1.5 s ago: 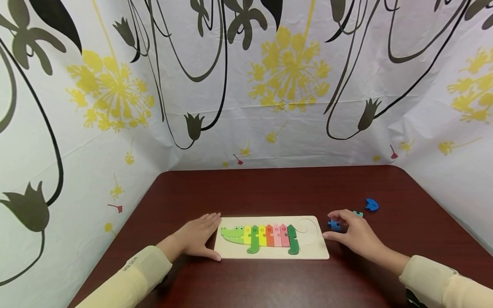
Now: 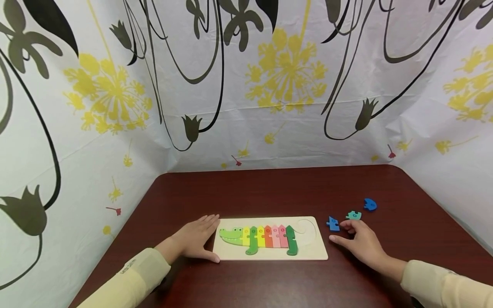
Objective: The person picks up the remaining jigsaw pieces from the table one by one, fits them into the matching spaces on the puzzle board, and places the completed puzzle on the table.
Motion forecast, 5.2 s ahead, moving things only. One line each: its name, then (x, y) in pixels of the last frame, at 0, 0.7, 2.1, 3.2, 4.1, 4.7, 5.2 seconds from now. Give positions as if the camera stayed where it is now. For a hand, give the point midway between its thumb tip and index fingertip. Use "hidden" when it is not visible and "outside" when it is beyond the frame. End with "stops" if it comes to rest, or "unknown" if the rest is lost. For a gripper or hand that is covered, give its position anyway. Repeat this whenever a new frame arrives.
blue squarish jigsaw piece: (334, 224) (334, 224) (335, 224) (329, 219) (312, 226) (303, 231) (301, 233)
right hand: (340, 233) (339, 231) (340, 231) (334, 223) (317, 232) (309, 239) (307, 240)

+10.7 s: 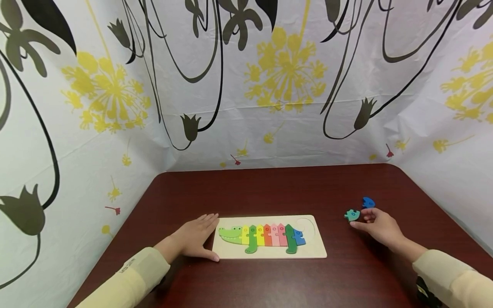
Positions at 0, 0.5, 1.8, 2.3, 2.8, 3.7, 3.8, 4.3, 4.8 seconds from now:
teal jigsaw piece: (353, 215) (353, 215) (353, 216) (354, 214) (349, 211) (335, 211) (332, 212) (322, 220) (313, 227)
right hand: (361, 218) (360, 218) (359, 218) (360, 217) (355, 214) (339, 214) (337, 215) (327, 223) (318, 230)

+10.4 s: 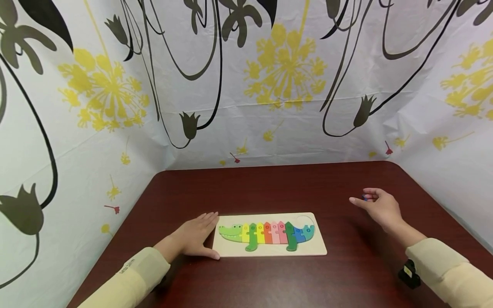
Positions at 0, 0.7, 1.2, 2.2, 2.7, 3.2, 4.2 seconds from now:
blue curved tail-tip jigsaw piece: (367, 198) (367, 198) (367, 198) (370, 201) (369, 201) (369, 201) (352, 198)
right hand: (361, 194) (377, 196) (376, 201) (371, 201) (372, 202) (373, 202) (354, 199)

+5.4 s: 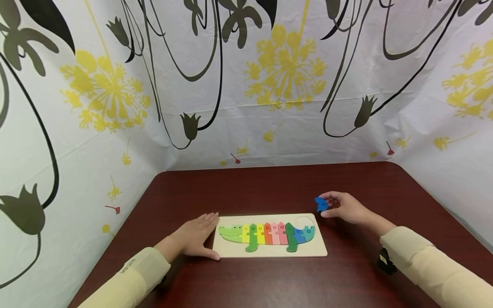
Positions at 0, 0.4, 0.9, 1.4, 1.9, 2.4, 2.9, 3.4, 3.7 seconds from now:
blue curved tail-tip jigsaw piece: (321, 204) (316, 208) (312, 212) (310, 215) (309, 218) stops
right hand: (325, 205) (318, 209) (315, 213) (313, 217) (311, 219) stops

